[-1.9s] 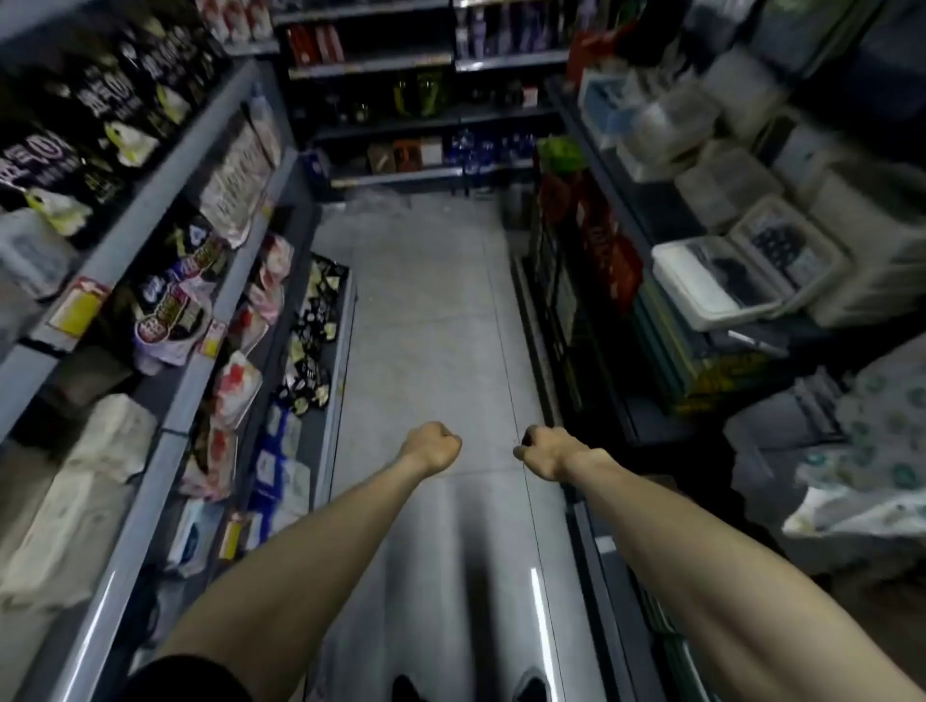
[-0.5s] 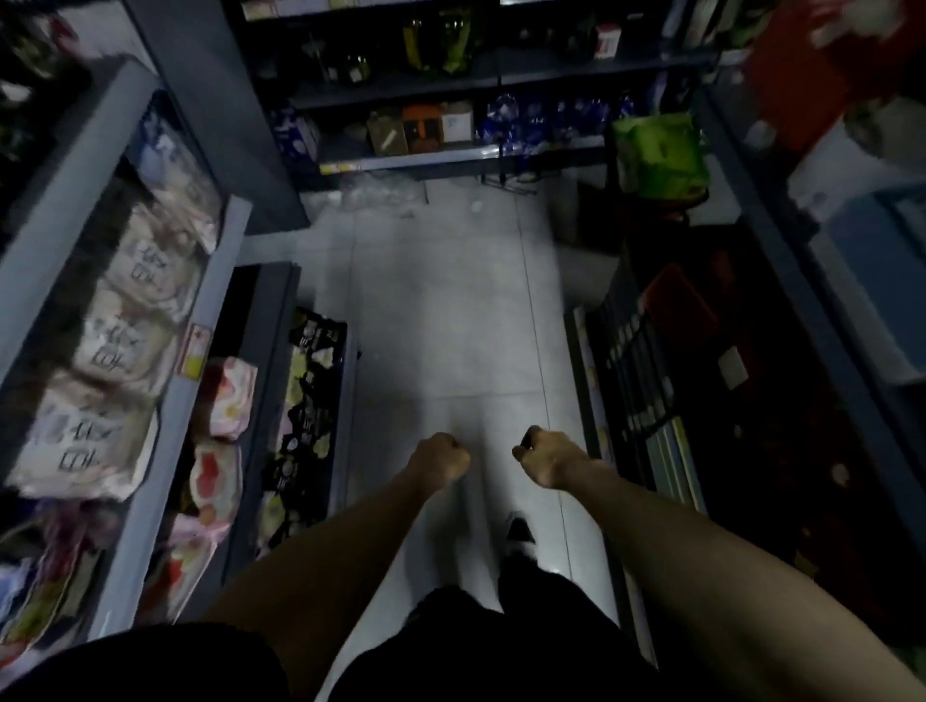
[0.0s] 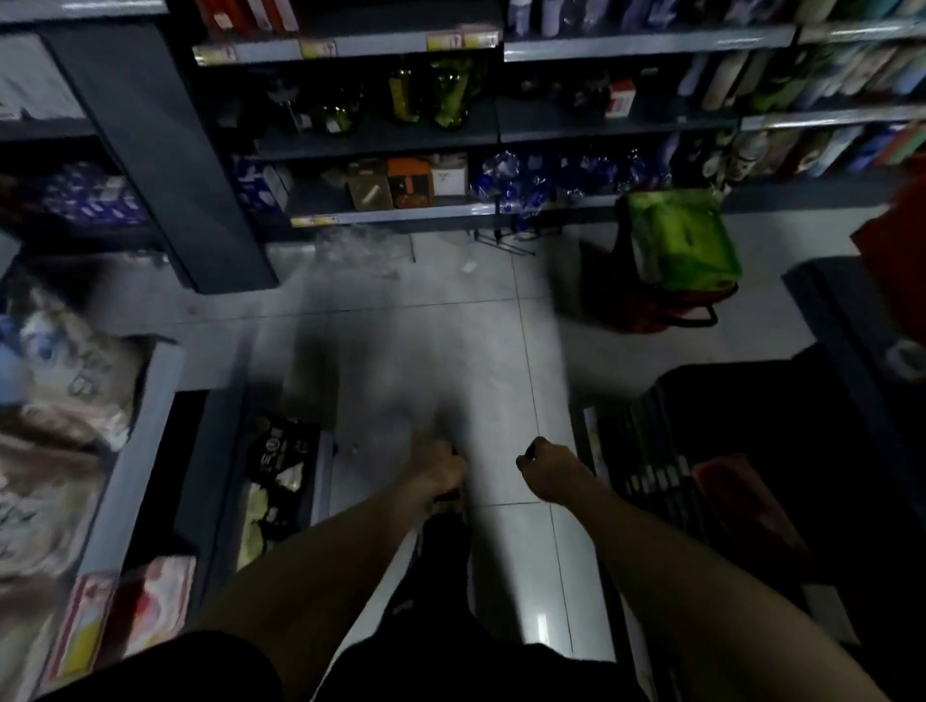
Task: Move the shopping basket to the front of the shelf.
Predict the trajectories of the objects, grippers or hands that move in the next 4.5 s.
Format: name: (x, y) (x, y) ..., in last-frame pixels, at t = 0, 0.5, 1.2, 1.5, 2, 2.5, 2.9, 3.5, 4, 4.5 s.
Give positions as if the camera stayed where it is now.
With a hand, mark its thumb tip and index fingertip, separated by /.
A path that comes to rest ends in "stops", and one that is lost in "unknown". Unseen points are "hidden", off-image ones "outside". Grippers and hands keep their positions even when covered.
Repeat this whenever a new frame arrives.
red shopping basket: (668, 282) (668, 282) (668, 282) (668, 282) (646, 275) (620, 299) (611, 297) (639, 250) (634, 273) (536, 328)
left hand: (463, 464)/(457, 469) (496, 282)/(480, 291) (626, 178)/(615, 192) (652, 153)/(645, 162) (674, 166)/(663, 180) (675, 191)/(667, 203) (678, 190)/(653, 204) (743, 109)/(712, 131) unknown
right hand: (520, 459)/(535, 462) (551, 305)/(554, 315) (662, 216)/(655, 213) (689, 199)/(676, 197) (696, 248)/(677, 255) (694, 314)/(668, 340) (697, 306)/(666, 340) (742, 230)/(706, 282) (655, 251)/(611, 286) (470, 281)/(450, 290)

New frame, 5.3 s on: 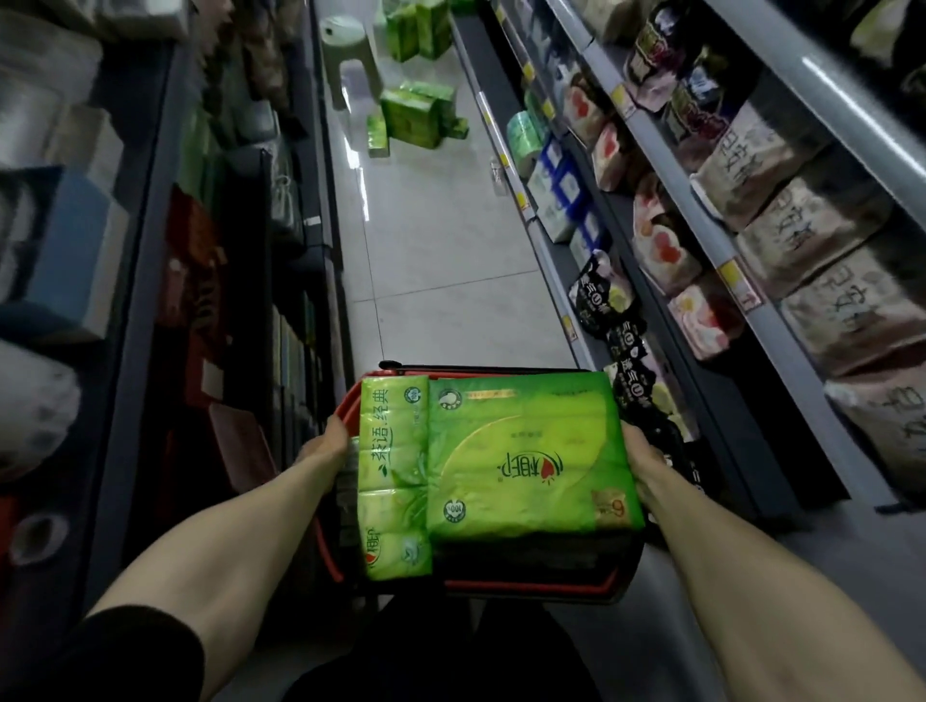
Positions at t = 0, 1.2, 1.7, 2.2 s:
red shopping basket: (480, 489) (412, 152) (387, 72) (366, 22)
left hand: (329, 413)/(335, 454) (301, 130)/(313, 178) (302, 38)/(309, 67) (278, 15)/(284, 61)
right hand: (603, 428)/(604, 443) (486, 119)/(497, 138) unknown

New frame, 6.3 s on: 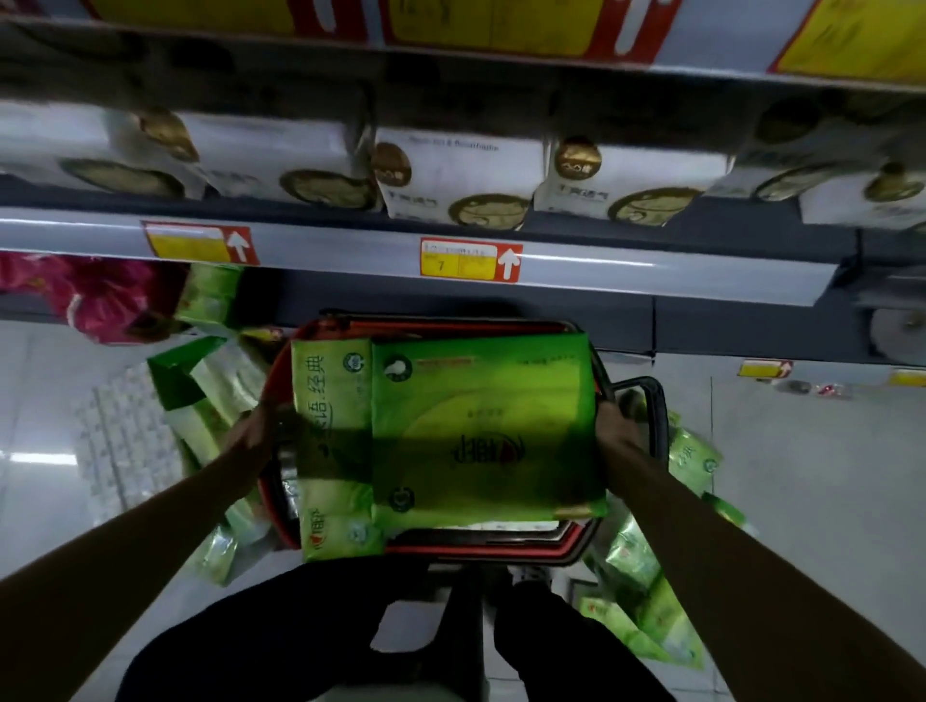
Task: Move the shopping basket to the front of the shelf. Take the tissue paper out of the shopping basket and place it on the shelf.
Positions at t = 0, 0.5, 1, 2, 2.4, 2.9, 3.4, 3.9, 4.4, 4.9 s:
large green tissue pack: (486, 434) (486, 434) (486, 434) (466, 462) (450, 485) (429, 497) (445, 545) (415, 610) (411, 519) (412, 499)
narrow green tissue pack: (336, 446) (336, 446) (336, 446) (321, 426) (305, 434) stops
right hand: (599, 396)/(606, 411) (482, 388)/(489, 348) (514, 396)/(545, 344) (517, 477)/(523, 447) (508, 514)/(509, 483) (481, 545)/(502, 473) (436, 617)/(462, 519) (363, 693)/(368, 578) (473, 548)/(507, 479) (516, 498)/(535, 470)

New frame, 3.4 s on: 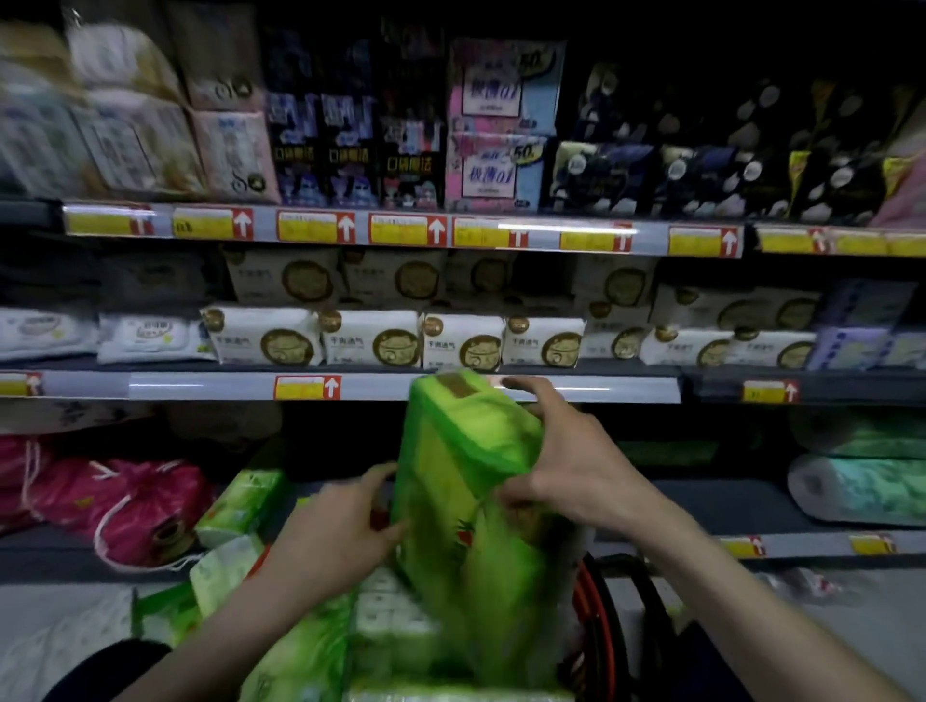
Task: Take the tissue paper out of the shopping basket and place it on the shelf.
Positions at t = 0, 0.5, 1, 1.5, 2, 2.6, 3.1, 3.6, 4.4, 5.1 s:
large green tissue pack: (485, 521) (472, 518) (453, 510) (453, 497) (472, 452) (455, 454) (463, 453) (465, 447) stops
white and green pocket tissue multipack: (394, 622) (394, 622) (394, 622) (394, 622) (394, 622) (394, 622) (394, 622) (394, 622) (394, 622) (520, 563)
left hand: (419, 526)/(401, 466) (451, 539)/(473, 371) (387, 568)/(395, 424) (384, 536)/(364, 469) (417, 459)/(406, 426) (409, 432)/(414, 434) (431, 500)/(424, 502) (435, 482)/(427, 473) (443, 501)/(436, 479) (428, 566)/(380, 545)
right hand: (489, 501)/(497, 382) (441, 538)/(453, 394) (509, 598)/(523, 478) (537, 540)/(540, 456) (519, 468)/(523, 454) (505, 446)/(506, 446) (472, 500)/(474, 493) (473, 488)/(480, 475) (472, 516)/(474, 500) (525, 576)/(544, 598)

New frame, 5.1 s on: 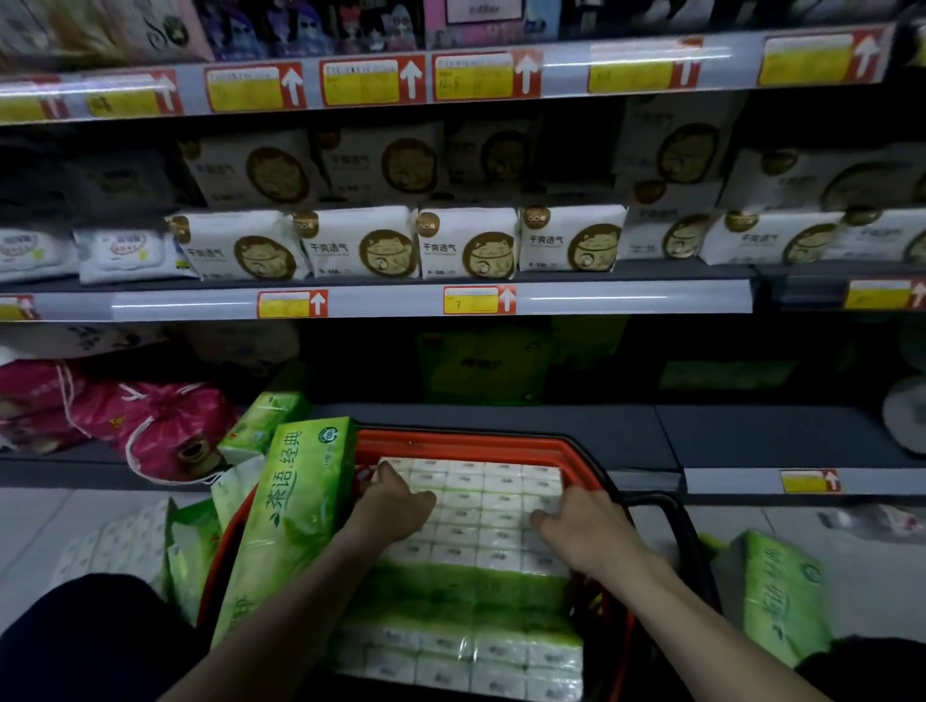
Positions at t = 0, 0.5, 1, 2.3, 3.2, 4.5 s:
white and green pocket tissue multipack: (463, 536) (461, 533) (484, 488) (587, 416) (770, 425) (754, 394)
left hand: (429, 495)/(381, 471) (430, 475)/(365, 455) (422, 409)/(398, 420) (507, 379)/(502, 368) (714, 383)/(721, 402) (700, 391)/(701, 393)
right hand: (533, 511)/(554, 535) (518, 491)/(541, 502) (559, 422)/(572, 436) (713, 370)/(695, 407) (812, 404)/(795, 454) (737, 420)/(739, 425)

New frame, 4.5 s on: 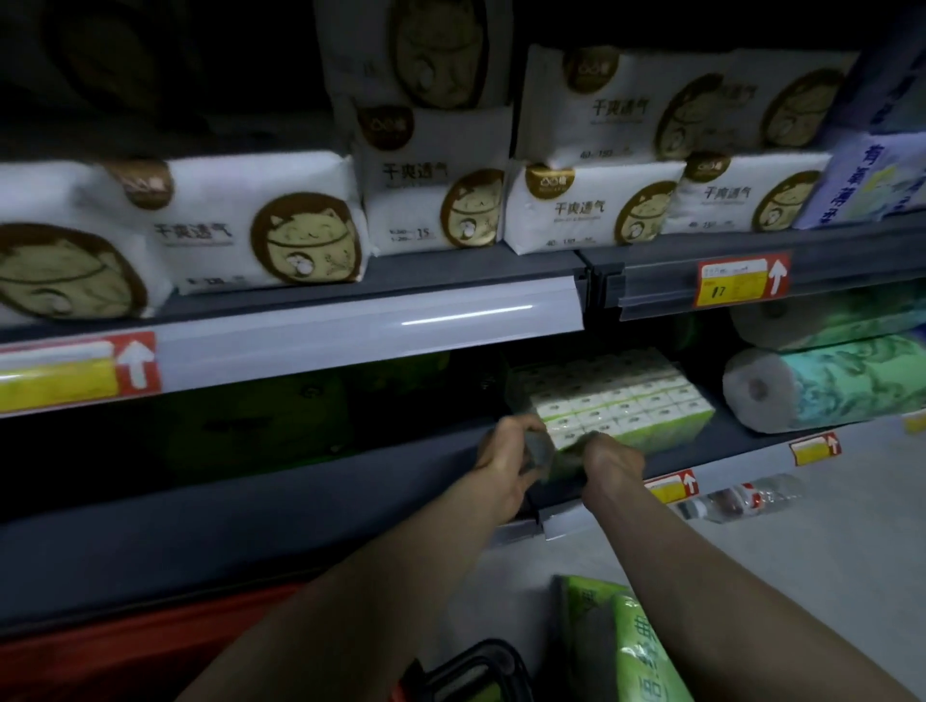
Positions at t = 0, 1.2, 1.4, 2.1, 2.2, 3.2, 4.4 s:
white and green pocket tissue multipack: (608, 410) (557, 475) stops
left hand: (543, 427)/(545, 428) outside outside outside outside outside outside
right hand: (592, 445)/(596, 445) outside outside outside outside outside outside

